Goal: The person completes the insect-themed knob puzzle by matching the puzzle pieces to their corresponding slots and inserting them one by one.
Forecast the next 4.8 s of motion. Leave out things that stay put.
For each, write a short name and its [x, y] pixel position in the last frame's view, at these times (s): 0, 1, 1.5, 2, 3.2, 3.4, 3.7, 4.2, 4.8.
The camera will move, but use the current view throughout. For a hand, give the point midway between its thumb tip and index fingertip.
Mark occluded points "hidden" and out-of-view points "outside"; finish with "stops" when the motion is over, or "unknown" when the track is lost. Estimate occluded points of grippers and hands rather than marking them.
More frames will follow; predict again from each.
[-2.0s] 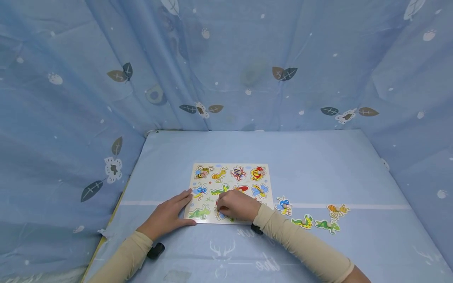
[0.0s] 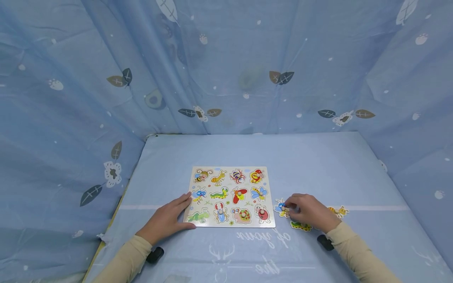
blue mosquito puzzle piece: [284, 208] [270, 197] [231, 193] [199, 196] stops
right hand: [284, 211] [268, 200] [226, 196] [198, 198] [200, 195] [213, 192] [256, 196] [297, 221] [298, 226]

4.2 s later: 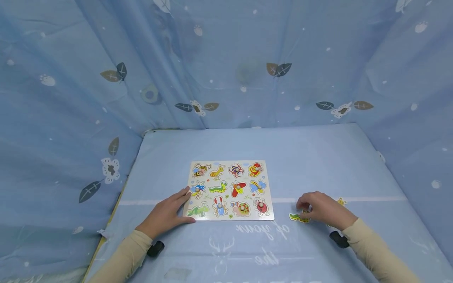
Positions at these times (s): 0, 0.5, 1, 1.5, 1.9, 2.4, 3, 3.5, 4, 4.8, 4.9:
green caterpillar puzzle piece: [300, 218] [298, 217] [286, 204] [231, 185] [215, 189] [213, 189] [213, 189] [214, 190] [218, 188] stops
right hand: [296, 214] [297, 219] [285, 206] [234, 185] [214, 187] [212, 191] [214, 192] [214, 188] [257, 177] [324, 221] [324, 222]

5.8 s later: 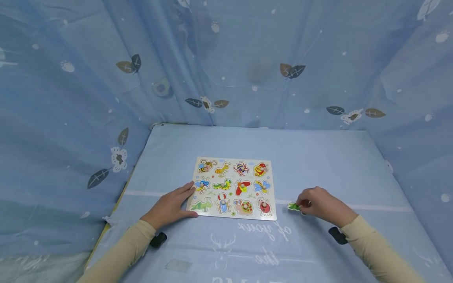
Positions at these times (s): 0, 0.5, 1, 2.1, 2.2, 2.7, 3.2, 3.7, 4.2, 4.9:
green grasshopper puzzle piece: [297, 208] [225, 191] hidden [198, 207] stops
orange ant puzzle piece: [339, 211] [339, 211] [339, 211] [339, 211] [339, 211] [339, 211] [339, 211] [339, 211] [336, 209] [329, 201]
right hand: [296, 210] [224, 193] unknown

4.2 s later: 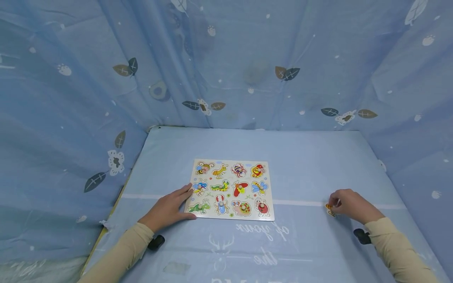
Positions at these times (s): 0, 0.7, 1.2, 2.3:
orange ant puzzle piece: [332, 208] [325, 200] [284, 176] [217, 172]
right hand: [330, 211] [324, 203] [283, 178] [216, 173]

